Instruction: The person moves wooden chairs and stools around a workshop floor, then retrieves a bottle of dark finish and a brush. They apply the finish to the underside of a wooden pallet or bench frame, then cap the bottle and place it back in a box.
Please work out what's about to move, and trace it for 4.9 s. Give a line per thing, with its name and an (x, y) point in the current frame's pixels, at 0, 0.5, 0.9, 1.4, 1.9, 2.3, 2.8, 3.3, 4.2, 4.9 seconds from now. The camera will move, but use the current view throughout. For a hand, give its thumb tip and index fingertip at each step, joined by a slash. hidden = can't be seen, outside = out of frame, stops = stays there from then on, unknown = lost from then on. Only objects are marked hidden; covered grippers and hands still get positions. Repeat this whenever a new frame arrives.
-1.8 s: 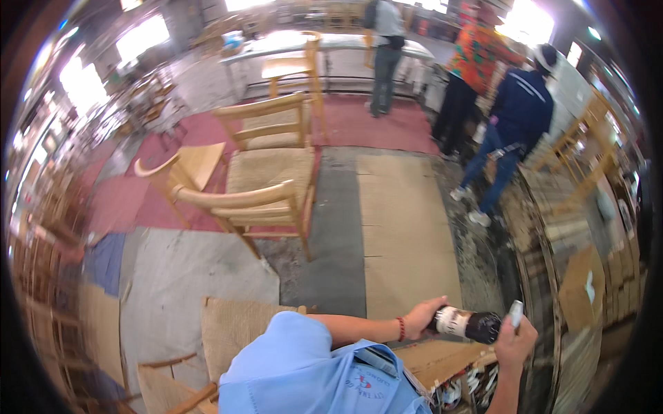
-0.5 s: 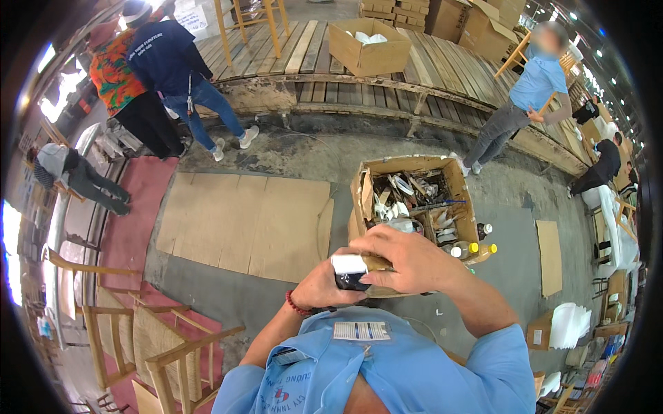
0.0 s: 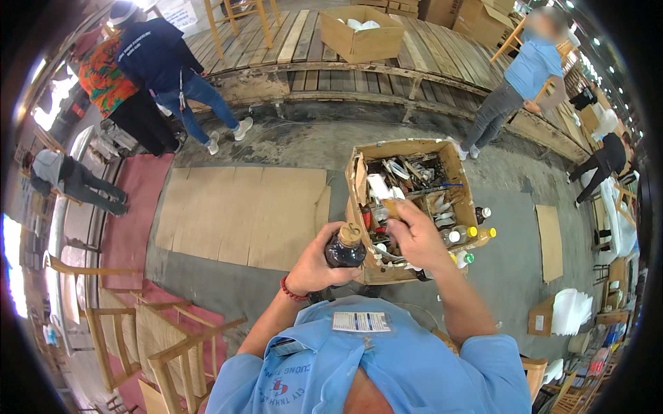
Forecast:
bottle of dark finish: (345, 254) (356, 250) (370, 235) (369, 243) (360, 254) (368, 260) (313, 250) (252, 245) (285, 182) (330, 208)
small flat paintbrush: (385, 199) (336, 202) (339, 185) (369, 180) (369, 214) (364, 212) (273, 214) (197, 208) (280, 135) (354, 125)
tan bottle cap: (351, 233) (354, 210) (367, 200) (361, 209) (348, 230) (360, 238) hidden hidden (264, 146) (348, 135)
left hand: (359, 275)/(351, 225) (370, 256)/(357, 216) (371, 230)/(360, 192) (379, 222)/(377, 201) (361, 247)/(375, 223) (357, 253)/(354, 233) (276, 252)/(266, 238) (210, 245)/(202, 236) (270, 152)/(266, 146) (347, 128)/(353, 136)
right hand: (384, 227)/(380, 201) (377, 247)/(383, 213) (355, 267)/(366, 235) (370, 277)/(374, 241) (371, 283)/(370, 248) (374, 286)/(367, 254) (315, 273)/(308, 249) (253, 262)/(245, 240) (286, 195)/(297, 179) (311, 197)/(333, 206)

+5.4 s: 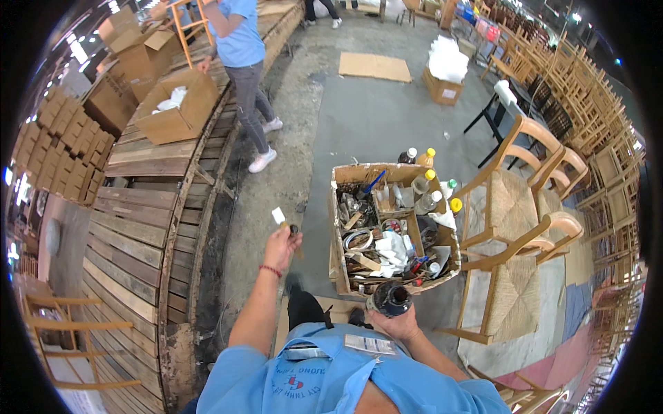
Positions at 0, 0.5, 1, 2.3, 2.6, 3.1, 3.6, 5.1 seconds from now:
bottle of dark finish: (390, 301) (358, 252) (344, 251) (263, 189) (234, 163) (220, 181) (231, 200) (239, 222)
small flat paintbrush: (283, 224) (340, 174) (343, 182) (292, 268) (255, 238) (215, 244) (226, 235) (226, 231)
tan bottle cap: (293, 229) (343, 187) hidden hidden hidden hidden hidden hidden
left hand: (287, 228)/(293, 229) (341, 182)/(339, 188) (350, 188)/(345, 193) (284, 269)/(288, 267) (260, 249)/(261, 248) (220, 246)/(216, 251) (227, 238)/(230, 237) (228, 236)/(231, 235)
right hand: (369, 314)/(377, 292) (328, 255)/(350, 234) (322, 251)/(340, 239) (247, 206)/(258, 190) (224, 180)/(231, 167) (217, 195)/(216, 189) (229, 210)/(229, 204) (243, 225)/(240, 218)

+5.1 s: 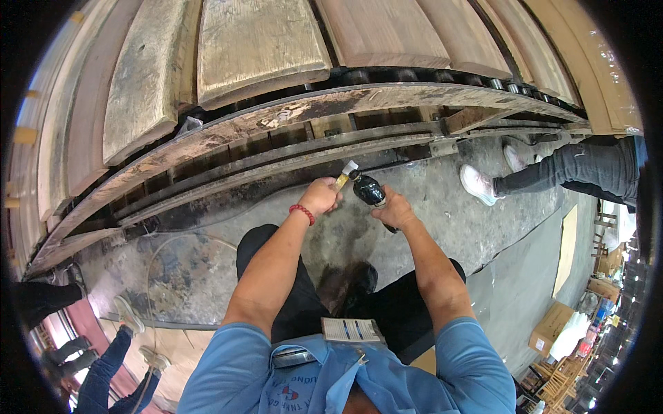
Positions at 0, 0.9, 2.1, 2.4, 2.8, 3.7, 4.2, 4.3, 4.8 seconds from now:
bottle of dark finish: (374, 198) (375, 200) (381, 200) (385, 201) (389, 203) (392, 203) (394, 204) (392, 202) (383, 196)
small flat paintbrush: (344, 177) (344, 179) (348, 180) (350, 180) (354, 181) (357, 183) (359, 183) (358, 182) (335, 174)
left hand: (337, 188)/(341, 193) (335, 190)/(340, 194) (339, 189)/(344, 193) (340, 189)/(345, 191) (345, 190)/(351, 192) (349, 193)/(354, 195) (350, 192)/(354, 196) (350, 190)/(354, 195) (330, 183)/(332, 179)
right hand: (373, 213)/(381, 193) (375, 217)/(384, 195) (381, 218)/(387, 194) (384, 218)/(386, 198) (387, 220)/(387, 200) (391, 223)/(392, 203) (393, 223)/(394, 205) (391, 221)/(393, 202) (378, 210)/(387, 191)

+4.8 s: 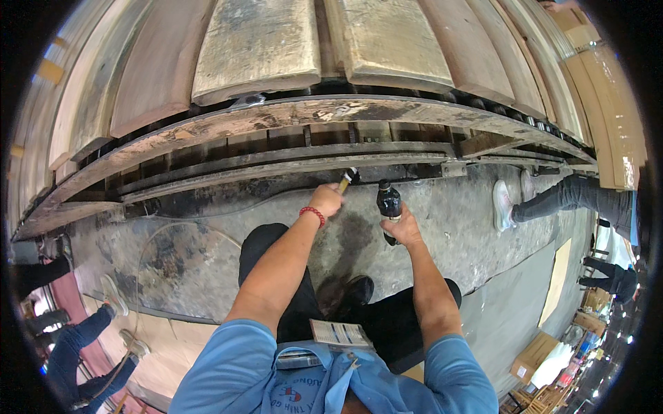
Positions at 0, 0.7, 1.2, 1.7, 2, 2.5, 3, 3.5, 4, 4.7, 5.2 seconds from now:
bottle of dark finish: (390, 209) (396, 213) (416, 232) (415, 230) (414, 228) (405, 226) (394, 205) (387, 218) stops
small flat paintbrush: (345, 182) (340, 187) (338, 177) (339, 179) (336, 179) (336, 180) (348, 196) (358, 196) (361, 197) stops
left hand: (340, 190)/(341, 187) (331, 192)/(331, 185) (325, 185)/(324, 174) (325, 182)/(323, 176) (325, 181)/(325, 176) (328, 183)/(325, 173) (343, 205)/(336, 196) (351, 208)/(346, 197) (354, 207)/(351, 196) stops
right hand: (383, 223)/(393, 205) (388, 229)/(400, 212) (401, 247)/(414, 227) (401, 244)/(412, 225) (400, 242)/(411, 223) (393, 241)/(406, 222) (387, 223)/(399, 204) (386, 233)/(394, 215) (385, 238)/(394, 220) stops

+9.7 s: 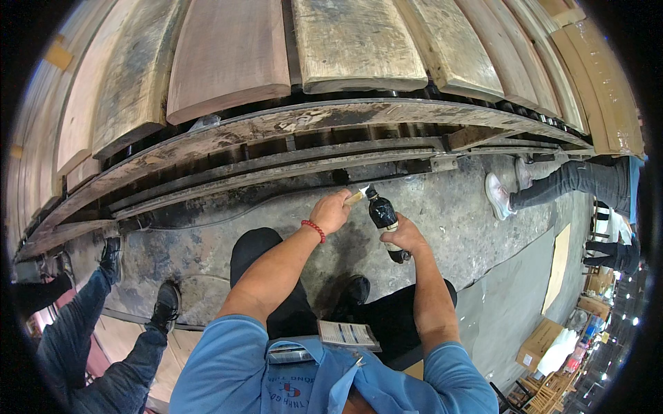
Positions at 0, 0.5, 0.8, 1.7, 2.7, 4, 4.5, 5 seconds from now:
bottle of dark finish: (386, 223) (386, 222) (386, 222) (385, 222) (386, 224) (390, 212) (387, 209) (382, 212)
small flat paintbrush: (356, 197) (356, 197) (356, 198) (356, 198) (356, 198) (355, 187) (352, 183) (355, 187)
left hand: (349, 207)/(348, 197) (349, 208)/(347, 198) (349, 207)/(348, 198) (348, 207)/(347, 198) (349, 207)/(348, 198) (345, 196)/(343, 192) (339, 189)/(341, 201) (343, 193)/(345, 202)
right hand: (384, 238)/(389, 220) (384, 238)/(388, 220) (383, 239)/(387, 221) (383, 239)/(387, 221) (384, 239)/(387, 221) (382, 227)/(393, 209) (382, 224)/(391, 206) (380, 228)/(387, 211)

